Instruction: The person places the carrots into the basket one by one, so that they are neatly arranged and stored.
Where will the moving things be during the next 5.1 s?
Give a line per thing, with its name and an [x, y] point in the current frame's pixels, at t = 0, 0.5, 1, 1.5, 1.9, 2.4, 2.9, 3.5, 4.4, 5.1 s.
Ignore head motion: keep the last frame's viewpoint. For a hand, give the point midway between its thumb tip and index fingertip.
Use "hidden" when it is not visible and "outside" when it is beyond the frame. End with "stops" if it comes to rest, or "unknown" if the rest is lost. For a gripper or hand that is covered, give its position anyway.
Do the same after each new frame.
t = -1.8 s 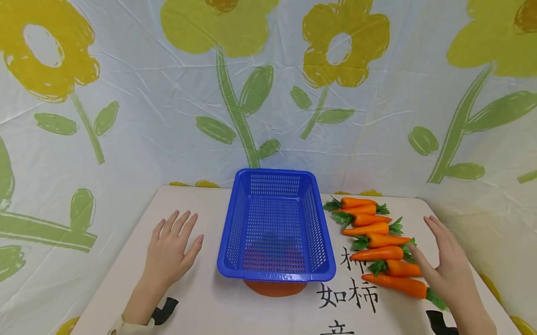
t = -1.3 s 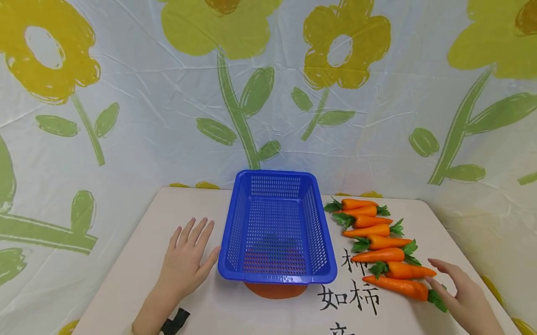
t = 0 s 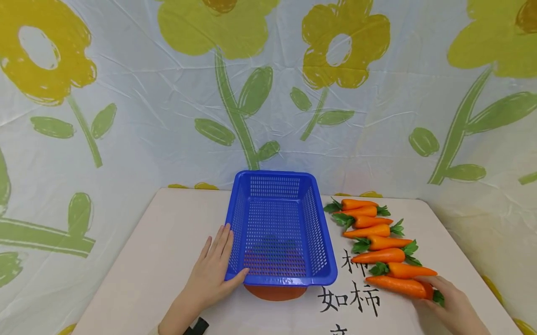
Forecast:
orange toy carrot: [404, 287] [406, 272] [403, 244] [383, 212] [359, 189] [329, 168] [301, 161] [279, 176] [273, 201] [272, 198]
right hand: [422, 294] [425, 281] [422, 251] [401, 218] [376, 193] [346, 170] [316, 162] [292, 177] [285, 200] [286, 199]

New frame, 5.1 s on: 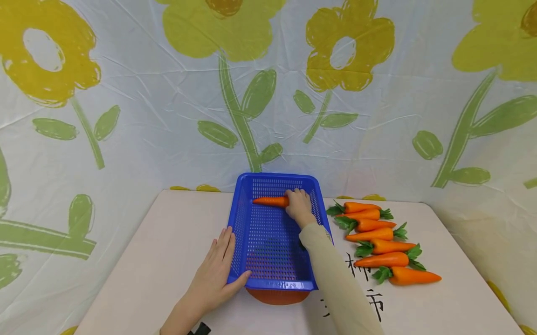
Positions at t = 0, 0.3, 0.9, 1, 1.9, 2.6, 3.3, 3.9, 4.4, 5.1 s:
right hand: [288, 201] [289, 201] [284, 191] [283, 187] [315, 157] [390, 175] [441, 247] [434, 279] [437, 284] [441, 285]

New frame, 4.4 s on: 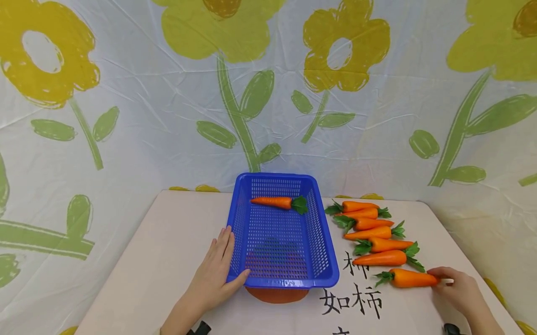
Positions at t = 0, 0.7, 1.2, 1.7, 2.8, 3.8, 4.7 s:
orange toy carrot: [413, 278] [413, 278] [415, 263] [407, 238] [367, 176] [298, 156] [271, 183]
right hand: [435, 281] [438, 282] [365, 212] [427, 244] [392, 187] [319, 162] [292, 186]

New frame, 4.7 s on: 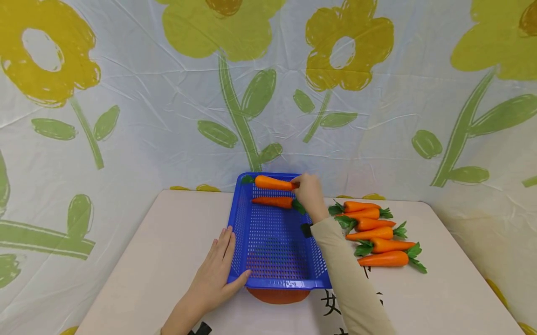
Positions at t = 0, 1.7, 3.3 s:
orange toy carrot: [273, 183] [274, 210] [275, 210]
right hand: [293, 186] [295, 206] [357, 191]

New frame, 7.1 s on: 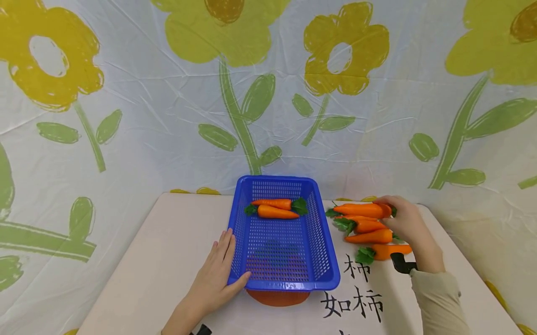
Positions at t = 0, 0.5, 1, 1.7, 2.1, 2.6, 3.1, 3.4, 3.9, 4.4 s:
orange toy carrot: [366, 210] [346, 201] [324, 193] [287, 193] [275, 203] [272, 216] [274, 219] stops
right hand: [382, 212] [362, 203] [338, 195] [304, 194] [290, 203] [286, 213] [282, 214] [284, 213] [290, 206] [314, 200]

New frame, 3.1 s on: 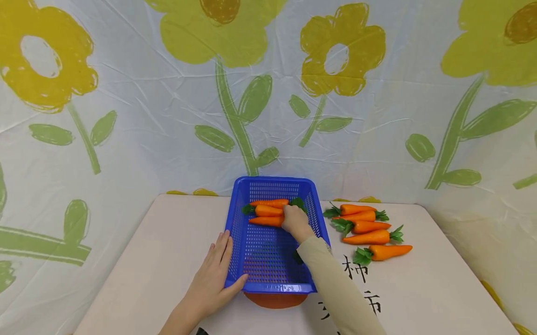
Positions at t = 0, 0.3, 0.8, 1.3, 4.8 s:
right hand: [280, 215] [281, 214] [287, 207] [312, 201] [407, 259]

